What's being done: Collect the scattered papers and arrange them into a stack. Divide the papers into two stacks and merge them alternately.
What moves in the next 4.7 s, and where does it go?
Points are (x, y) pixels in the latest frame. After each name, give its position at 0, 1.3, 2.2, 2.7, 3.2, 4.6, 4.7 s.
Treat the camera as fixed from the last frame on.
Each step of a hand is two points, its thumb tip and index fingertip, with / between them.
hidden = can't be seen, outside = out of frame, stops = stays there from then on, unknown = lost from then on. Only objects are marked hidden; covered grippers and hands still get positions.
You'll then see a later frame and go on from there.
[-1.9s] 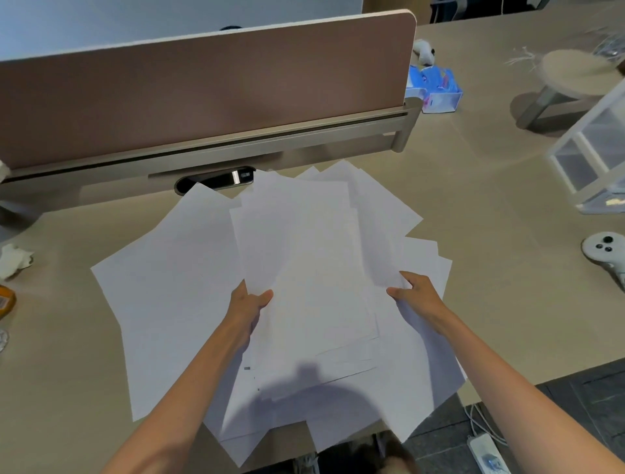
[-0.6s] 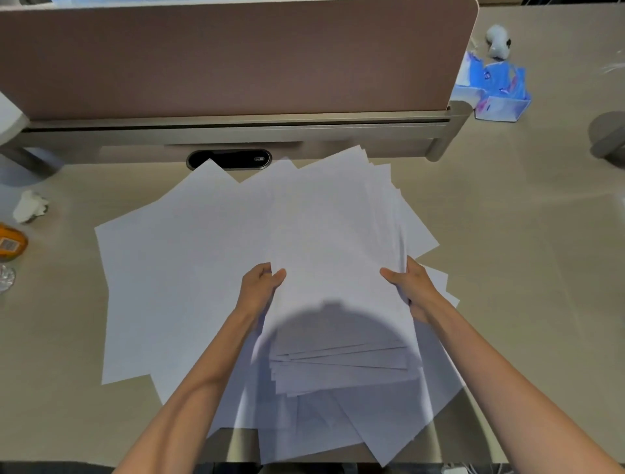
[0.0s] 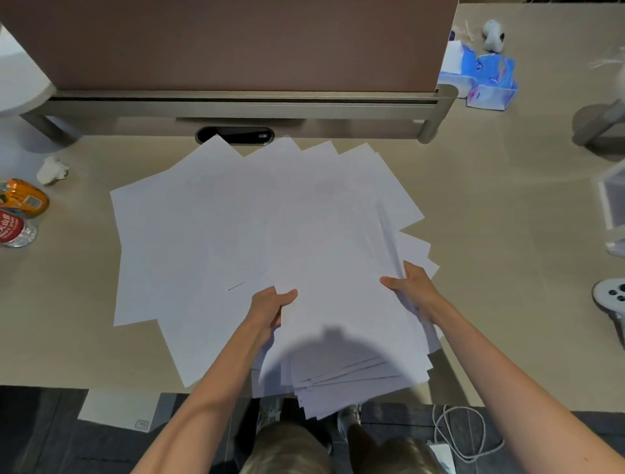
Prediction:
stack of white papers: (342, 303) (352, 292) (168, 200) (137, 205) (124, 208) (156, 225) (157, 224)
small bunch of white sheets: hidden hidden hidden (155, 247) (149, 256) (173, 197) (174, 198)
left hand: (299, 298)/(295, 298) (297, 281)/(288, 267) (204, 229)/(204, 226) (146, 243)/(149, 235) (141, 250)/(123, 250) (154, 177)/(155, 179) (156, 182)/(156, 189)
right hand: (383, 282)/(382, 268) (370, 271)/(364, 261) (265, 227)/(273, 218) (260, 231)/(261, 222) (257, 239)/(257, 225) (274, 248)/(280, 237) (274, 248)/(279, 238)

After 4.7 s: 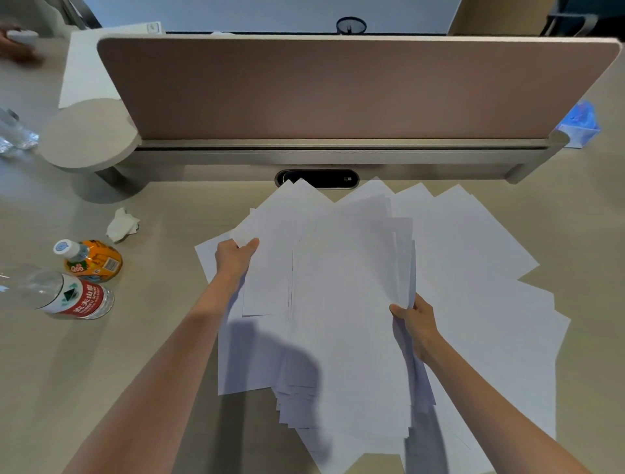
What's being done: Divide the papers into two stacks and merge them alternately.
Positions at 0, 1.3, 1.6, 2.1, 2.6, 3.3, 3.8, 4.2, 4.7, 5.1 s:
stack of white papers: (350, 318) (436, 465) (436, 465) (436, 465) (436, 465) (436, 465) (436, 465) (431, 415) (407, 430) (405, 391)
small bunch of white sheets: (273, 254) (259, 196) (276, 210) (354, 265) (359, 317) (354, 323) hidden hidden hidden hidden
left hand: (256, 239)/(250, 244) (189, 168)/(197, 179) (203, 148)/(206, 170) (287, 242)/(287, 234) (310, 299)/(315, 305) (306, 335)/(302, 328) (314, 332)/(288, 314) (315, 320)/(296, 332) (323, 317)/(297, 326) (333, 334)/(326, 324)
right hand: (394, 308)/(395, 296) (355, 256)/(395, 217) (343, 206)/(354, 175) (402, 279)/(398, 272) (408, 313)/(423, 326) (417, 338)/(420, 339) (413, 324)/(416, 328) (402, 327)/(420, 319) (425, 336)/(433, 342) (423, 334)/(423, 340)

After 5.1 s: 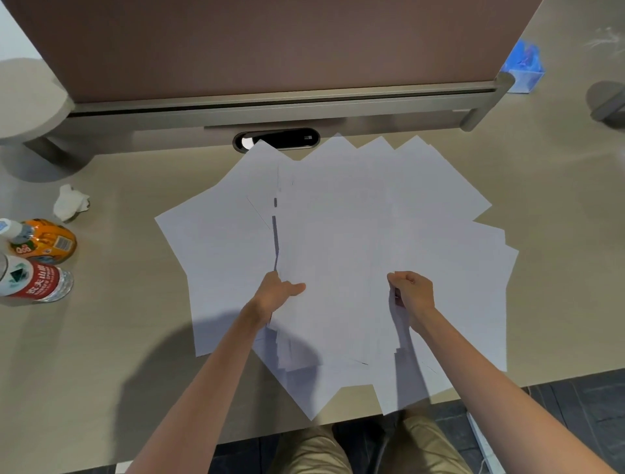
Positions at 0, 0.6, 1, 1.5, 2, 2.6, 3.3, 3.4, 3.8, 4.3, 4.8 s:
stack of white papers: (334, 274) (373, 276) (396, 262) (421, 241) (448, 226) (420, 233) (379, 241) (368, 241) (365, 244) (401, 250) (422, 250)
white paper sheet: hidden hidden hidden hidden (236, 288) (240, 283) (233, 283) (232, 282) (219, 204) (303, 201) (330, 264)
left hand: (304, 287)/(297, 279) (261, 294)/(253, 284) (275, 297)/(267, 289) (292, 286)/(287, 278) (309, 277)/(305, 265) (228, 292)/(196, 293) (214, 271)/(208, 268) (212, 267)/(212, 262) (162, 173)/(176, 193) (278, 245)/(304, 216) (332, 323)/(349, 300)
right hand: (389, 278)/(389, 283) (396, 280)/(407, 285) (392, 259)/(394, 261) (387, 254)/(385, 256) (390, 268)/(390, 259) (394, 267)/(393, 254) (375, 277)/(375, 264) (376, 276)/(376, 265) (374, 274)/(376, 264) (378, 267)/(376, 265) (384, 254)/(367, 264)

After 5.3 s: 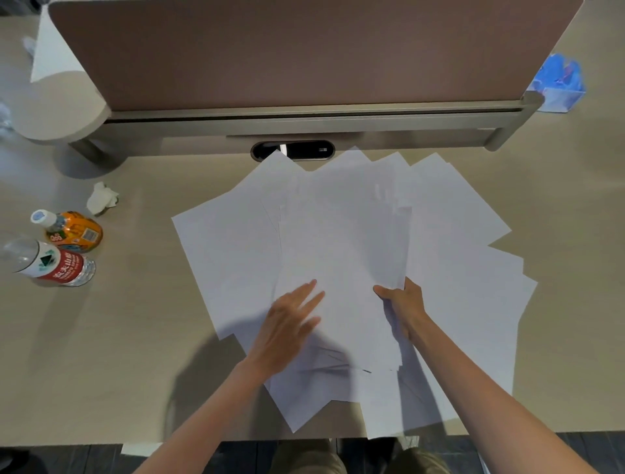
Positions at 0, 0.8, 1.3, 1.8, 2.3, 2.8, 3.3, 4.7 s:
stack of white papers: (342, 279) (318, 283) (315, 289) (300, 321) (300, 321) (300, 321) (300, 321) (333, 283)
pair of white paper sheets: (232, 269) (234, 272) (237, 275) (229, 291) (215, 273) (205, 204) (250, 212) (335, 275)
left hand: (316, 315)/(321, 292) (230, 286)/(219, 293) (237, 289)/(235, 287) (212, 289)/(203, 286) (193, 272)/(192, 262) (177, 227)/(181, 212) (222, 228)/(225, 215) (291, 282)/(272, 297)
right hand: (375, 292)/(381, 277) (380, 298)/(384, 291) (379, 293)/(387, 287) (373, 296)/(406, 263) (354, 300)/(367, 268) (293, 249)/(301, 233) (322, 232)/(325, 242) (389, 284)/(397, 273)

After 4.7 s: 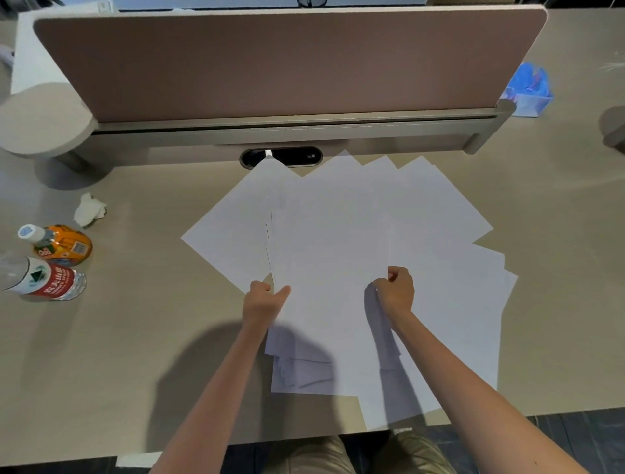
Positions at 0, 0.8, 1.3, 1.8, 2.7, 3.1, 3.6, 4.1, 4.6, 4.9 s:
stack of white papers: (327, 288) (342, 290) (351, 294) (398, 305) (392, 290) (373, 276) (449, 302) (456, 329) (461, 333) (461, 337)
white paper sheet: hidden hidden hidden (478, 305) (478, 305) (478, 305) (466, 306) (472, 294) (487, 299) (489, 299)
left hand: (285, 287)/(266, 302) (309, 280)/(303, 284) (307, 295)/(302, 285) (308, 291)/(301, 290) (312, 301)/(310, 291) (283, 293)/(278, 280) (330, 308)/(321, 297) (355, 338)/(339, 331) (359, 337)/(339, 338) (352, 343)/(335, 340)
right hand: (379, 285)/(386, 274) (379, 287)/(397, 290) (365, 286)/(359, 271) (426, 294)/(423, 275) (414, 288)/(408, 273) (433, 276)/(426, 259) (459, 272)/(479, 244) (460, 278)/(471, 247) (481, 274)/(483, 277) (495, 279)/(500, 279)

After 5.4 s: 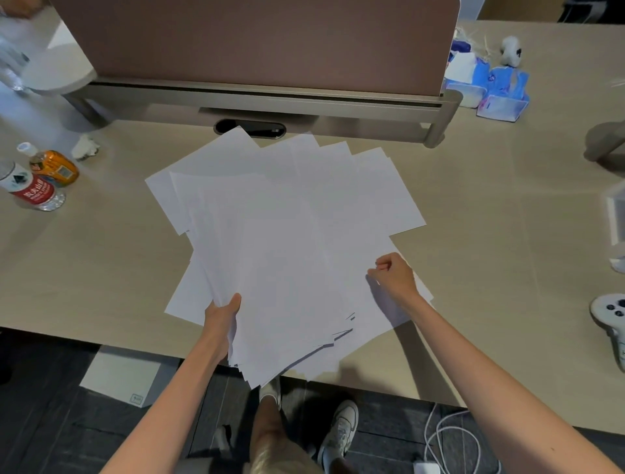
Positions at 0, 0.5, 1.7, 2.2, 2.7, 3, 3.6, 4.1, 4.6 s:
stack of white papers: (273, 274) (269, 269) (270, 261) (256, 248) (218, 238) (174, 231) (251, 253) (253, 258) (259, 260)
white paper sheet: (361, 283) (340, 273) (279, 260) hidden hidden hidden hidden hidden hidden
white paper sheet: hidden (295, 162) (295, 162) (304, 174) (311, 183) (315, 182) (266, 227) (262, 236) hidden
left hand: (238, 293)/(232, 293) (243, 292)/(239, 291) (242, 273)/(247, 272) (223, 268)/(228, 259) (187, 264)/(194, 257) (151, 263)/(159, 261) (219, 266)/(227, 264) (231, 276)/(229, 267) (227, 284)/(225, 270)
right hand: (372, 273)/(376, 266) (343, 265)/(351, 270) (310, 269)/(321, 263) (324, 213)/(327, 224) (330, 222)/(341, 221) (332, 229)/(342, 234) (315, 266)/(316, 259) (319, 275)/(320, 278) (363, 283)/(406, 273)

